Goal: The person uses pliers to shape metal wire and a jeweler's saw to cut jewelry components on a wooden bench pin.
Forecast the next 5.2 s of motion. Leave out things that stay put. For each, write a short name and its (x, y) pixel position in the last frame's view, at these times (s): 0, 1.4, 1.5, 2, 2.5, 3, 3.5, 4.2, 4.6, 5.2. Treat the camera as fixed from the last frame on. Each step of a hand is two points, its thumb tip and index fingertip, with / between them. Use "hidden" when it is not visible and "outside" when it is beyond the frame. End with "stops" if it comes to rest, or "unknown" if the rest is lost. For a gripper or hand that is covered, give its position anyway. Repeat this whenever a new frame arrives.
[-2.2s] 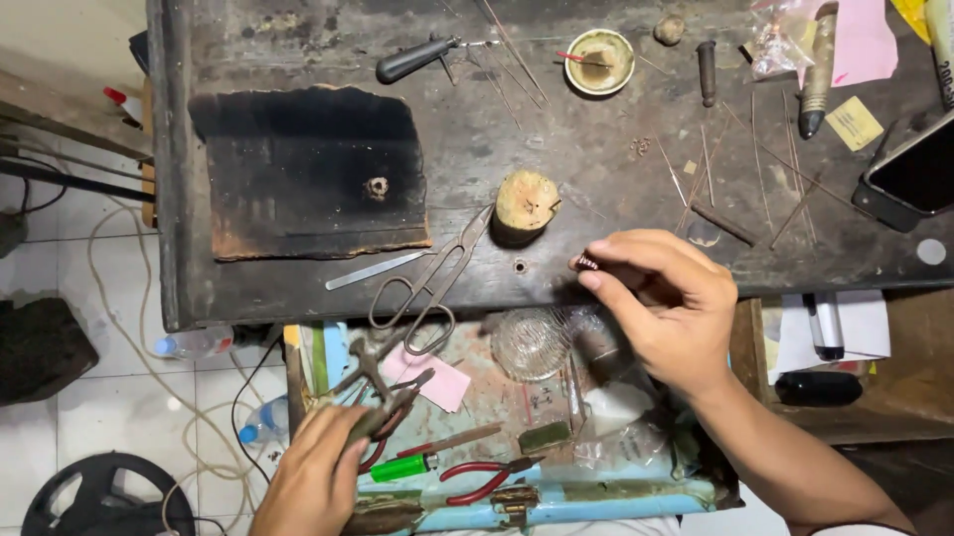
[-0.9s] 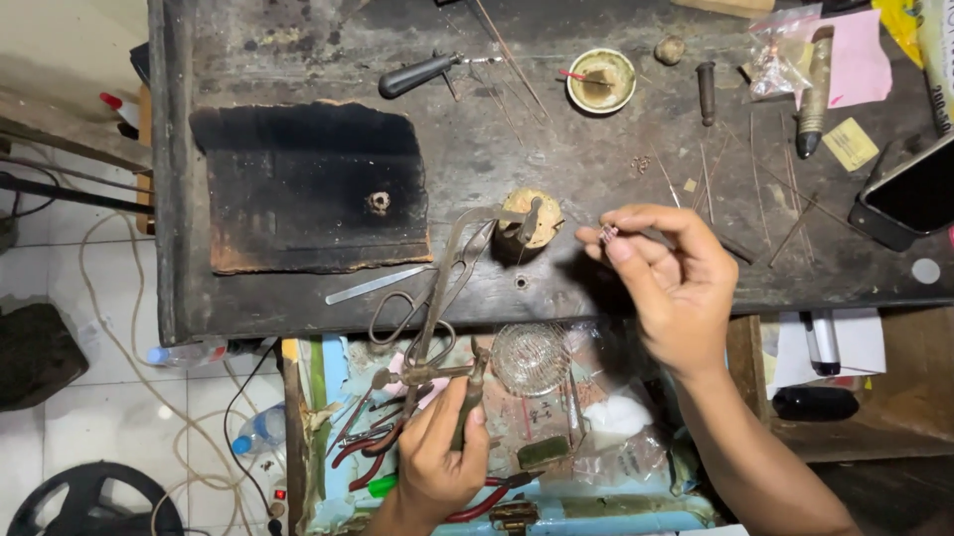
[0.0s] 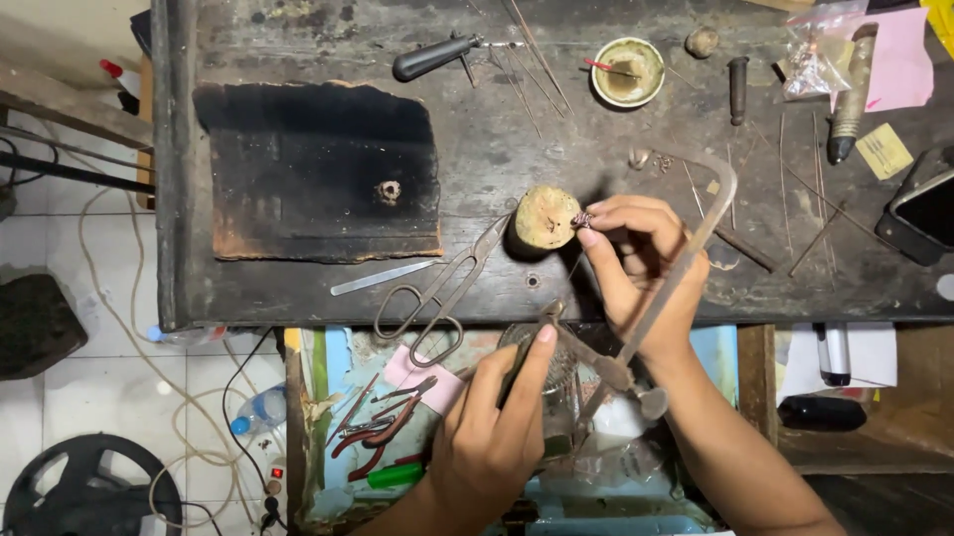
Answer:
jeweler's saw: (645, 320) (651, 287) (653, 275) (662, 266) (656, 257) (658, 261) (650, 274) (644, 290) (651, 267) (634, 314)
left hand: (526, 370)/(548, 334) (538, 346)/(557, 306) (543, 340)/(559, 297) (548, 334)/(565, 290) (546, 330)/(564, 283) (545, 332)/(563, 284) (540, 339)/(560, 293) (536, 359)/(555, 311) (541, 336)/(562, 284) (535, 384)/(546, 337)

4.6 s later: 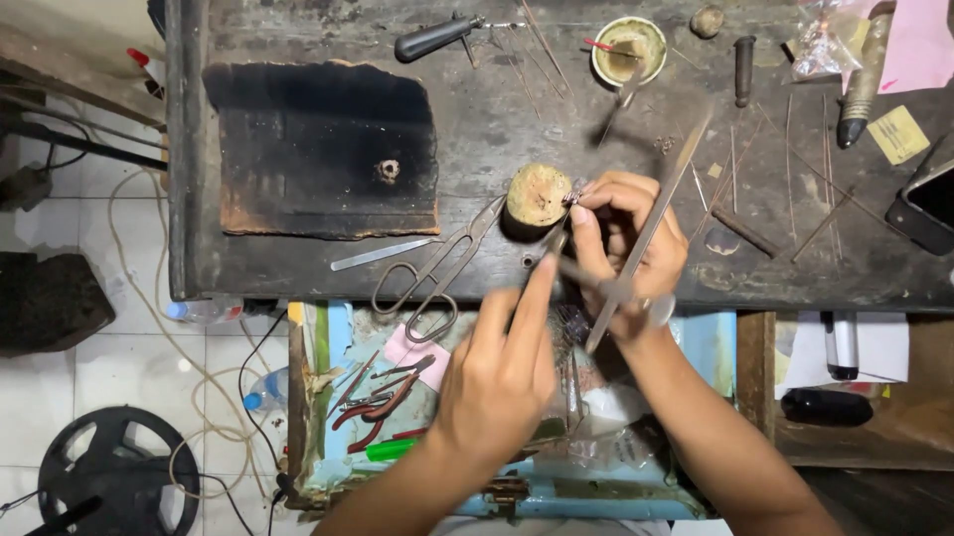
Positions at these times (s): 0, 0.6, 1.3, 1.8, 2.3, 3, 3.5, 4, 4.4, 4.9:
jeweler's saw: (638, 249) (618, 294) (613, 294) (639, 325) (567, 340) (360, 420) (342, 367) (377, 333) (366, 327) (347, 317)
small ornate copper ring: (572, 198) (573, 199) (570, 199) (569, 201) (576, 198) (568, 197) (587, 251) (593, 261) stops
left hand: (528, 316)/(548, 264) (518, 361)/(530, 315) (524, 361)/(519, 331) (523, 387)/(536, 338) (492, 394)/(481, 346) (352, 476)/(380, 453) (378, 425)/(373, 406) (415, 388)/(407, 358) (411, 368)/(404, 347) (387, 362)/(386, 333)
right hand: (581, 205)/(584, 203) (583, 206)/(585, 204) (581, 203)/(583, 204) (583, 205)/(583, 205) (584, 209)/(593, 207) (580, 205)/(585, 204) (600, 264)/(598, 261) (605, 272)/(600, 269) (618, 281)/(614, 280) (557, 393)/(564, 388)

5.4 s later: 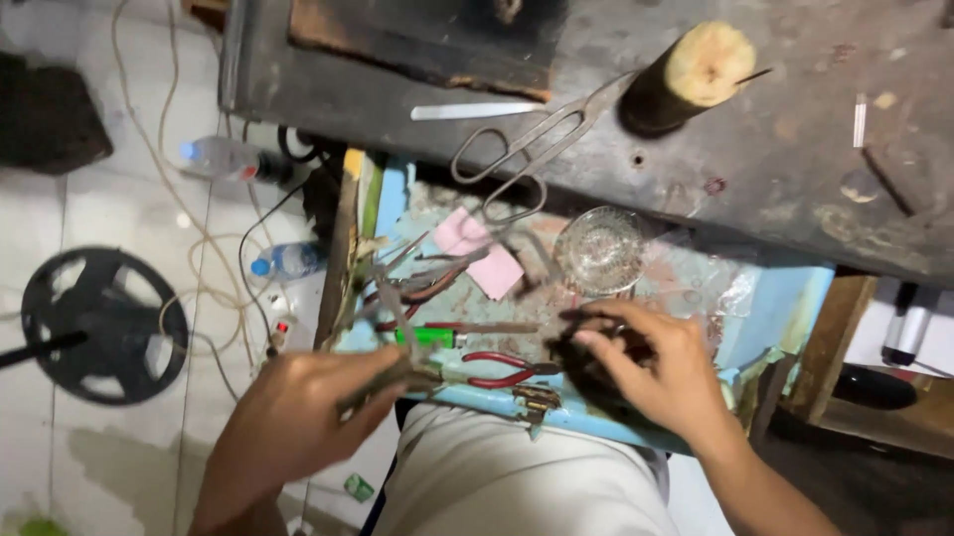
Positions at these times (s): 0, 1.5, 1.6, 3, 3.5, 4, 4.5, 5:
jeweler's saw: (391, 292) (574, 252) (571, 252) (572, 320) (565, 293) (554, 293) (524, 275) (323, 181)
left hand: (399, 393)/(415, 356) (535, 373)/(539, 342) (535, 375)/(537, 339) (517, 409)/(512, 386) (537, 395)/(525, 386) (534, 404)/(524, 385) (504, 377)/(493, 366) (399, 297)/(390, 283)
right hand: (582, 336)/(584, 309) (720, 265)/(755, 271) (721, 274)/(751, 236) (550, 398)/(541, 382) (565, 365)/(564, 382) (570, 369)/(555, 366) (608, 367)/(607, 377) (507, 246)/(489, 230)

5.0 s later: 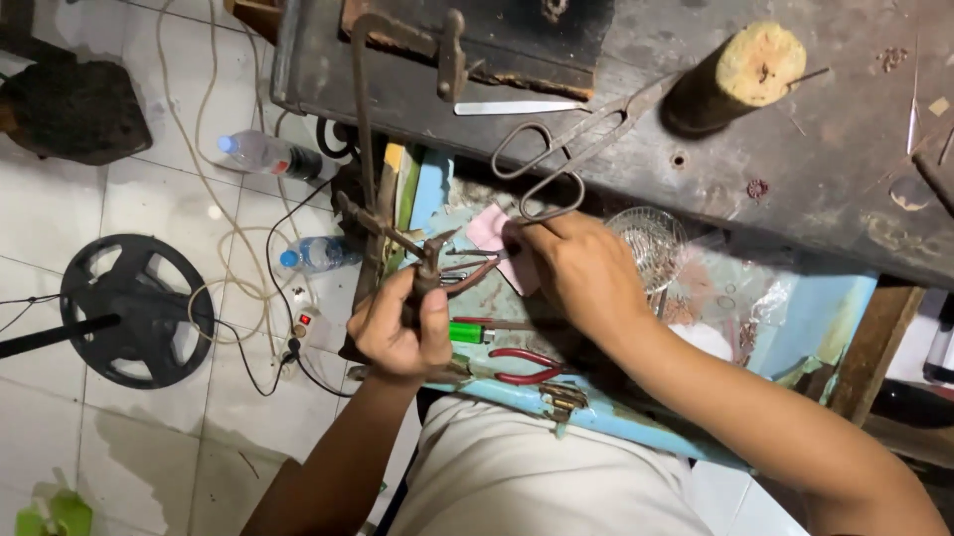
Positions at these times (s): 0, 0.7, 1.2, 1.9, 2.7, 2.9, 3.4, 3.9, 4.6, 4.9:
jeweler's saw: (368, 179) (447, 179) (626, 156) (618, 131) (722, 229) (720, 256) (738, 273) (685, 272) (696, 255) (685, 242)
left hand: (437, 295)/(428, 282) (527, 308)/(499, 287) (635, 319)/(616, 296) (665, 324)/(640, 297) (642, 358)/(640, 328) (641, 358)/(648, 337) (624, 361)/(637, 349) (605, 346)/(618, 339) (609, 348)/(620, 332) (592, 343)/(606, 327)
right hand: (541, 249)/(524, 233) (627, 314)/(616, 309) (738, 319)/(749, 275) (712, 325)/(709, 310) (724, 329)/(723, 342) (734, 317)/(724, 327) (762, 297)/(740, 299) outside outside outside

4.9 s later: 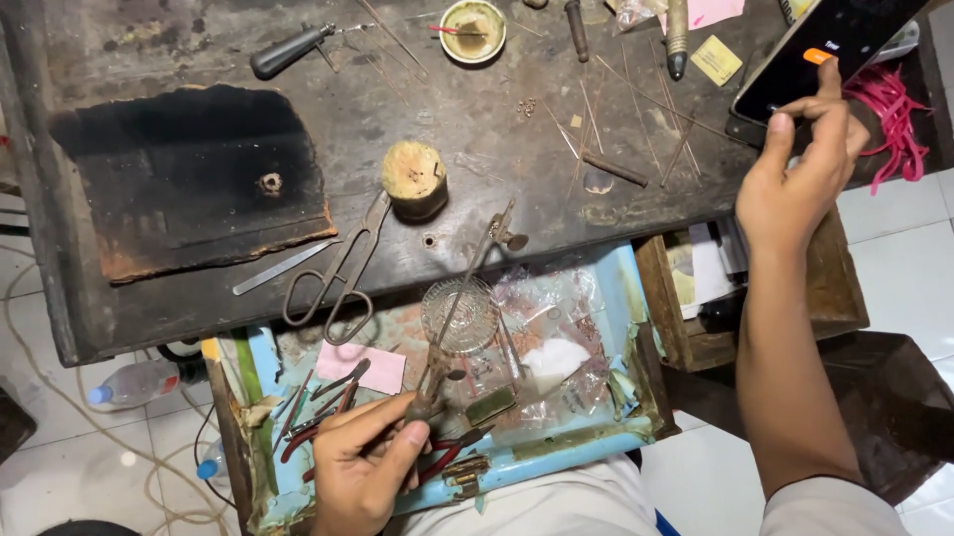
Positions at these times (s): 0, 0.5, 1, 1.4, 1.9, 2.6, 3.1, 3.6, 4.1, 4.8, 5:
jeweler's saw: (455, 302) (459, 322) (497, 320) (502, 320) (500, 320) (479, 318) (495, 317) (492, 317) (481, 319) (494, 322) (494, 323)
thin saw blade: hidden hidden hidden (511, 323) (510, 325) (519, 315) (525, 307) (517, 319) (520, 321) (514, 320) (512, 318)
left hand: (420, 424)/(432, 402) (431, 416)/(443, 400) (445, 423)/(462, 402) (447, 425)/(464, 407) (446, 422)/(462, 399) (442, 419)/(457, 399) (447, 426)/(459, 402) (445, 424)/(459, 400) (437, 421)/(454, 399) (446, 427)/(460, 404) (446, 427)/(460, 406)
right hand: (782, 122)/(784, 120) (602, 293)/(596, 295) (497, 343)/(494, 349) (496, 333)/(493, 341) (493, 337)/(488, 351) (507, 346)/(504, 355) (493, 331)/(491, 342) (500, 334)/(498, 341) (512, 345)/(515, 350) (494, 337)/(496, 344) (491, 337)/(491, 344)

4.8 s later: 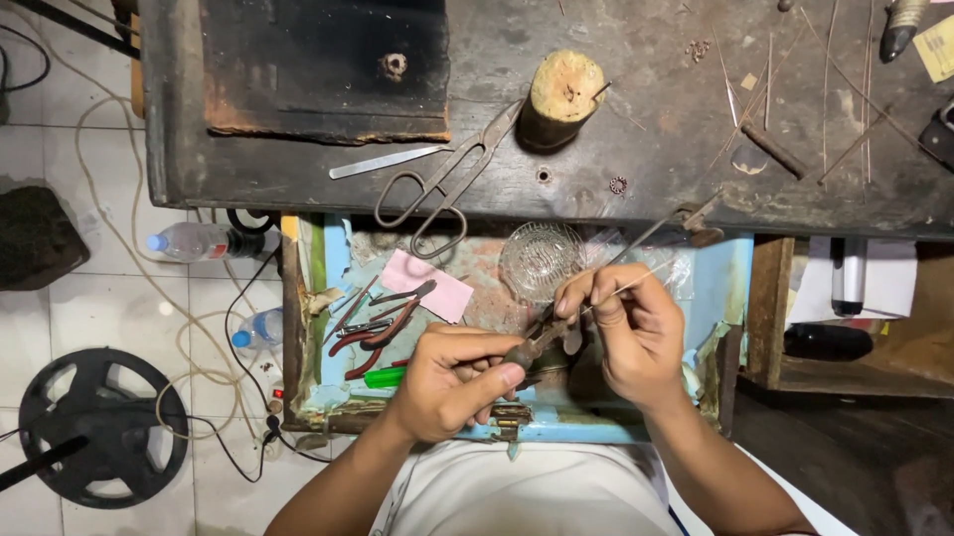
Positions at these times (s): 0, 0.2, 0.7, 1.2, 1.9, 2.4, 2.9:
jeweler's saw: (593, 280) (592, 281) (591, 276) (590, 273) (524, 251) (545, 281) (523, 312)
thin saw blade: (629, 284) (625, 281) (619, 275) (620, 268) (606, 276) (609, 345) (584, 359)
left hand: (516, 371)/(532, 352) (516, 371)/(532, 354) (511, 370)/(528, 353) (511, 369)/(527, 350) (533, 383)/(518, 345) (542, 414)/(531, 383) (529, 435)/(522, 411)
right hand: (603, 296)/(598, 304) (597, 295)/(590, 302) (589, 299)/(579, 308) (586, 303)/(573, 302) (579, 335)/(538, 333) (578, 374)/(547, 404) (564, 397)/(549, 421)

